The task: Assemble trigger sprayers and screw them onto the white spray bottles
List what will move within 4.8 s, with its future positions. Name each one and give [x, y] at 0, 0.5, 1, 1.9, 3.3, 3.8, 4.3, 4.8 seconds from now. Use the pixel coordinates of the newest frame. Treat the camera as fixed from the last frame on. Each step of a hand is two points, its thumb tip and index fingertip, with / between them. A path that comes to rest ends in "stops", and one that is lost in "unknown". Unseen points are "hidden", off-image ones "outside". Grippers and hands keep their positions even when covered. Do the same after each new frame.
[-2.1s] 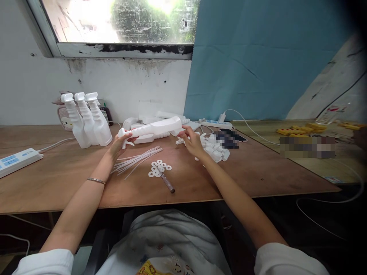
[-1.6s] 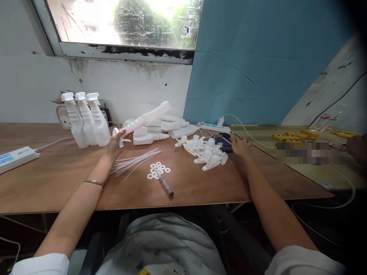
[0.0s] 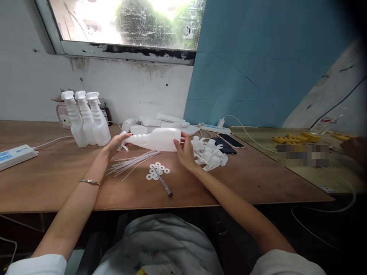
white spray bottle with trigger head: [156, 140] [159, 145] [152, 137] [156, 144] [145, 146] [147, 146] [159, 136] [162, 137]
left hand: [132, 135]/[131, 137] [133, 136]/[131, 138] [127, 134]/[127, 136] [130, 136]/[128, 138] [120, 130]/[121, 128] [119, 126]/[123, 123] [139, 106]/[143, 109] [141, 109]/[145, 115]
right hand: [176, 141]/[179, 133] [187, 141]/[182, 135] [170, 151]/[173, 137] [171, 149]/[175, 147] [161, 160]/[166, 152] [166, 150]/[163, 157] [176, 145]/[168, 148] unknown

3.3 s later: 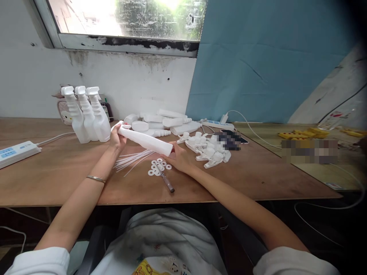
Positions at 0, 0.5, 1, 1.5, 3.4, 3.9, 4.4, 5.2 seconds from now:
white spray bottle with trigger head: [147, 141] [149, 141] [160, 131] [164, 132] [111, 121] [111, 122] [112, 117] [113, 116]
left hand: [121, 125]/[122, 123] [120, 121]/[124, 118] [140, 100]/[144, 103] [142, 103]/[146, 109] [120, 136]/[106, 126] [116, 142]/[108, 144] [116, 133]/[109, 135] [149, 163]/[147, 160]
right hand: [163, 156]/[168, 147] [168, 146]/[165, 152] [179, 140]/[170, 144] unknown

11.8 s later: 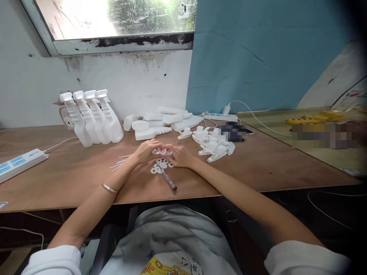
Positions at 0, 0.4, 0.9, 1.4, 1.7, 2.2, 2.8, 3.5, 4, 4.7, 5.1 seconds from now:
thin white dip tube: hidden hidden hidden hidden [142, 158] [145, 147] [138, 118] [141, 121] [142, 119] [149, 116] [145, 118]
left hand: [165, 157]/[162, 151] [164, 155]/[164, 151] [151, 153]/[144, 153] [145, 159]/[144, 159] [146, 162]/[141, 160] [150, 145]/[148, 147] [145, 126]/[143, 129] [150, 129]/[146, 130] [152, 132]/[148, 129] [164, 142]/[159, 139] [164, 143]/[157, 140]

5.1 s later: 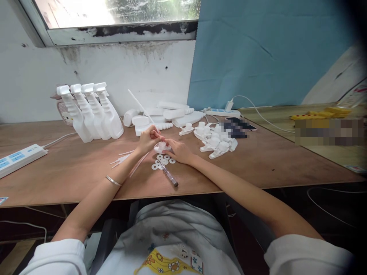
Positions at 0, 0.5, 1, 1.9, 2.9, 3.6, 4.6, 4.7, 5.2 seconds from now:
white trigger sprayer head: [162, 147] [162, 147] [163, 148] [168, 141] [165, 144] [167, 141] [167, 141] [167, 141] [169, 142]
thin white dip tube: [146, 112] [146, 114] [146, 115] [165, 107] [159, 133] [166, 109] [166, 108] [167, 108] [176, 125]
left hand: [166, 138]/[159, 135] [166, 140]/[159, 136] [168, 141]/[161, 138] [157, 149]/[155, 148] [160, 149]/[163, 144] [146, 142]/[147, 130] [144, 142]/[144, 130] [144, 142]/[143, 131] [143, 134]/[138, 128]
right hand: [164, 152]/[163, 142] [164, 152]/[165, 145] [164, 151]/[164, 144] [170, 144]/[170, 136] [167, 148]/[166, 143] [171, 145]/[169, 137] [171, 146]/[169, 137] [171, 146]/[169, 137] [169, 148]/[173, 141]

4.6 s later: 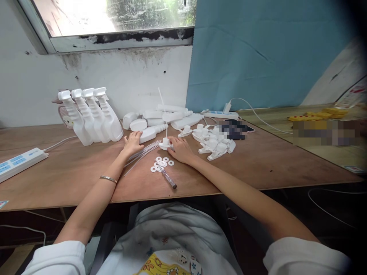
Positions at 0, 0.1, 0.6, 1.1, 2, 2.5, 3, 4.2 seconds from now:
white trigger sprayer head: [165, 144] [165, 144] [168, 145] [196, 121] [220, 112] [188, 123] [181, 129] [185, 134]
thin white dip tube: [165, 112] [165, 112] [175, 128] [173, 105] [180, 115] [172, 129] hidden hidden
white plastic bottle body: [150, 134] [150, 134] [150, 129] [136, 126] [134, 128] [145, 133] [151, 134] [150, 130]
left hand: [143, 145]/[143, 133] [143, 145]/[143, 134] [142, 137]/[137, 131] [120, 127]/[122, 128] [118, 129]/[120, 131] [129, 128]/[130, 130] [133, 128]/[135, 130] [133, 125]/[132, 130]
right hand: [170, 148]/[167, 139] [169, 149]/[168, 140] [167, 150]/[171, 143] [202, 125]/[191, 121] [233, 108]/[215, 113] [193, 120]/[186, 124] [179, 132]/[179, 130] [177, 135]/[179, 136]

